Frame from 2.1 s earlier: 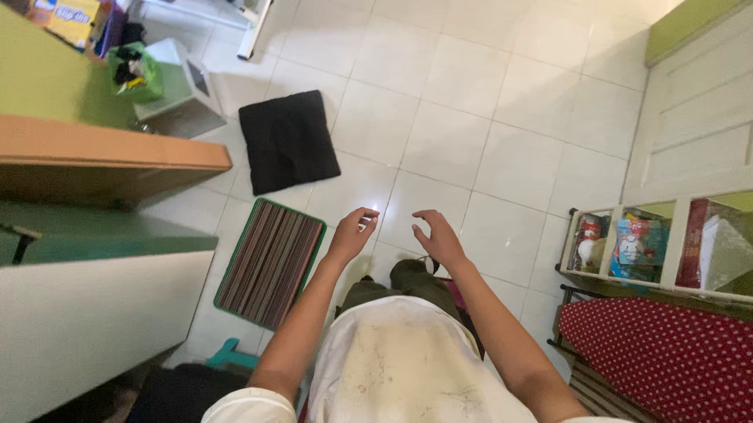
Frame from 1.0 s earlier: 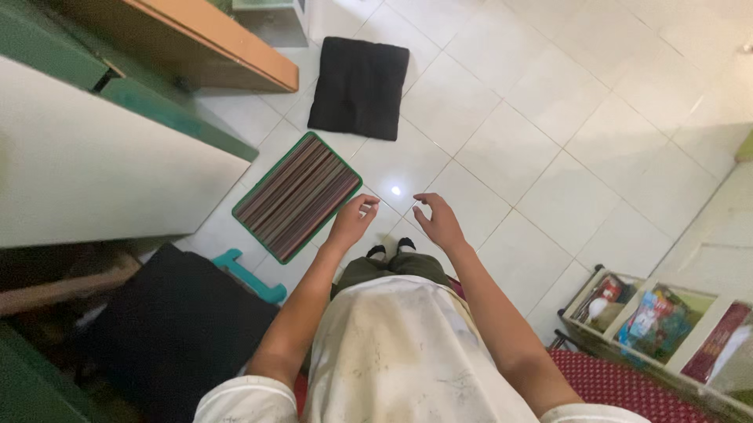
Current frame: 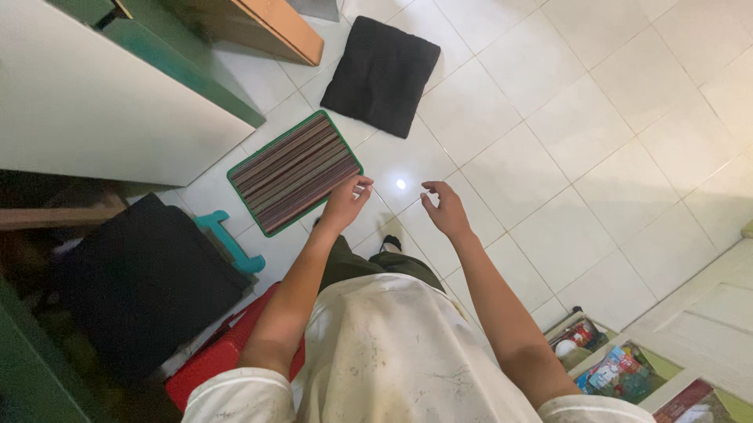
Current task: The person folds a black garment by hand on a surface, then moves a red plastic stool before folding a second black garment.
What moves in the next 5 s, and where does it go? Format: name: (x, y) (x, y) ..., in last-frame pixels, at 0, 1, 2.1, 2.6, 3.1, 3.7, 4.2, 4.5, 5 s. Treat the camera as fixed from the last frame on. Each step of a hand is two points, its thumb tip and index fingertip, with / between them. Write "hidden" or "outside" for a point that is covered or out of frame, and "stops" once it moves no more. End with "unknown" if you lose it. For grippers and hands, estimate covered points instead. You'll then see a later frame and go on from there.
black square cushion: (381, 76) (381, 76) (381, 76) (381, 76) (386, 25) (390, 18) (384, 7) outside outside
left hand: (372, 189)/(373, 183) (371, 161)/(372, 156) (380, 114)/(378, 113) (381, 114)/(378, 117) (367, 100)/(371, 108) (354, 72)/(359, 87) (355, 67)/(353, 74) (346, 74)/(339, 61) (306, 92)/(301, 80)
right hand: (423, 196)/(426, 186) (420, 168)/(423, 160) (417, 114)/(421, 109) (418, 123)/(423, 117) (420, 124)/(432, 113) (431, 122)/(432, 124) (450, 120)/(450, 120) (444, 103)/(445, 98) (432, 104)/(436, 101)

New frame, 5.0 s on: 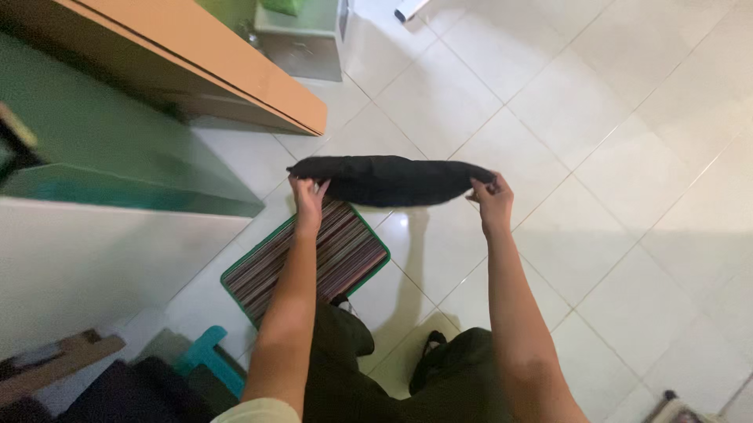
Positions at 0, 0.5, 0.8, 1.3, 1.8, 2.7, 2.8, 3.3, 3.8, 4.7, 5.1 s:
black square cushion: (391, 181) (385, 218) (384, 249) (372, 254) (369, 249) (343, 340) (350, 347) (328, 368) (316, 410) outside outside
left hand: (309, 181)/(299, 165) (304, 237)/(285, 228) (292, 265)/(295, 264) (292, 281)/(295, 288) (282, 328)/(290, 308) outside outside outside outside outside outside
right hand: (474, 181)/(477, 175) (474, 218)/(473, 212) (484, 234)/(479, 222) (445, 256)/(443, 241) (429, 219)/(420, 207) (366, 279)/(350, 273) (372, 284)/(352, 275) (320, 306)/(305, 298) (309, 375)/(294, 355) outside outside

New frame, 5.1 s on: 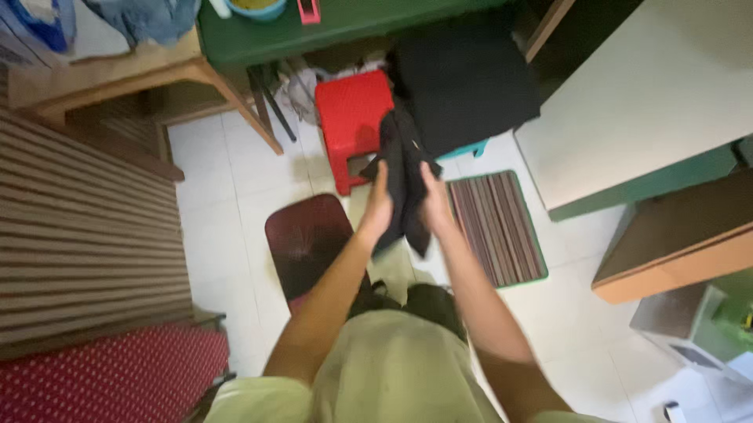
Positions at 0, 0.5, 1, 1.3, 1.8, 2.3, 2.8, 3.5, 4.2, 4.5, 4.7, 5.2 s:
black square cushion: (402, 179) (387, 174) (394, 176) (389, 184) (408, 194) (434, 183) (446, 152) (443, 150) (386, 119) (394, 121) (361, 124) (367, 115)
left hand: (384, 173)/(383, 156) (361, 154)/(370, 150) (349, 159)/(349, 155) (384, 173)/(381, 165) (406, 176)/(394, 162) (422, 179)/(403, 159) (375, 200)/(363, 171) (334, 168)/(329, 163) (355, 122)/(352, 102) (288, 139)/(298, 121) (350, 141)/(347, 122) (343, 126)/(332, 102)
right hand: (424, 161)/(416, 154) (401, 160)/(396, 144) (444, 155)/(451, 133) (388, 199)/(385, 149) (396, 195)/(384, 155) (428, 156)/(429, 142) (468, 113)/(469, 100) (520, 73)/(512, 67) (406, 146)/(403, 130) (454, 91)/(442, 83) (388, 142)/(381, 137) (404, 129)/(396, 118)

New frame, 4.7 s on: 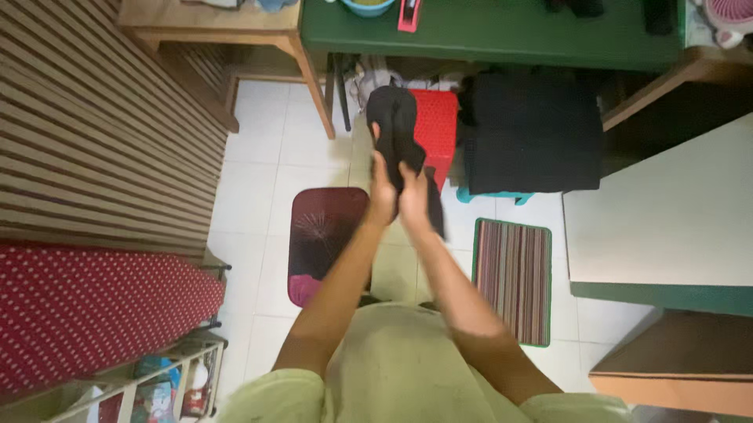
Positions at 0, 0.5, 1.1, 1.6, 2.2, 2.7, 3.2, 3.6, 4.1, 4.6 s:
black square cushion: (398, 143) (406, 139) (418, 149) (419, 154) (433, 186) (419, 185) (405, 193) (404, 207) (419, 205) (438, 181)
left hand: (381, 157)/(385, 138) (380, 142)/(378, 115) (399, 156)/(400, 134) (398, 155)/(402, 139) (355, 161)/(358, 165) (379, 161)/(383, 180) (391, 164)/(395, 166) (410, 168)/(400, 165) (412, 186)/(405, 160) (370, 197)/(362, 168)
right hand: (416, 168)/(412, 161) (435, 164)/(432, 150) (449, 170)/(456, 157) (431, 173)/(445, 151) (520, 173)/(526, 162) (486, 183)/(489, 163) (396, 189)/(401, 154) (391, 195)/(388, 158) (416, 180)/(417, 173) (473, 152)/(474, 150)

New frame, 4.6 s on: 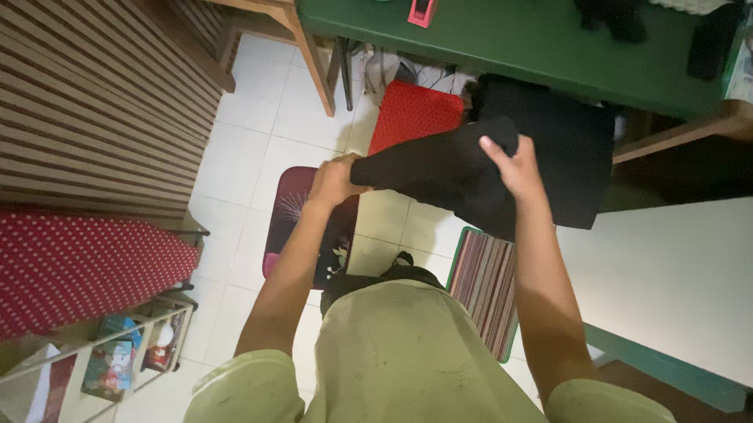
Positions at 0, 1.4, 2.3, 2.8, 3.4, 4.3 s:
black square cushion: (445, 174) (439, 126) (407, 157) (411, 153) (448, 173) (476, 175)
left hand: (373, 190)/(365, 160) (334, 99)/(352, 84) (345, 124)/(360, 113) (384, 136)/(394, 131) (379, 135)/(387, 140) (396, 132)/(400, 143)
right hand: (483, 145)/(483, 142) (541, 102)/(535, 106) (482, 129)/(482, 137) (435, 145)/(436, 130) (531, 158)/(523, 154) (560, 155)/(545, 167)

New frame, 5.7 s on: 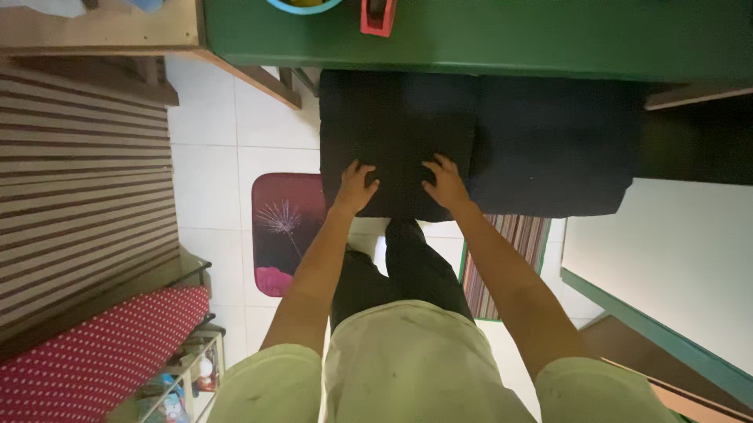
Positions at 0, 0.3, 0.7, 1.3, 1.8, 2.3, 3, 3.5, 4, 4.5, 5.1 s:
left hand: (378, 182)/(372, 166) (375, 196)/(374, 165) (375, 194)/(373, 164) (369, 191)/(363, 167) (374, 186)/(367, 166) (352, 196)/(346, 182) (306, 218)/(293, 204) (263, 270)/(245, 262) (246, 314)/(227, 312) (245, 345)/(221, 349) (247, 406)/(229, 411)
right hand: (423, 187)/(423, 165) (419, 193)/(418, 156) (416, 199)/(417, 157) (413, 195)/(419, 165) (411, 189)/(418, 163) (404, 186)/(406, 167) (370, 182)/(363, 168) (313, 209)/(302, 200) (277, 241)/(263, 237) (259, 274)/(243, 275) (250, 326)/(237, 328)

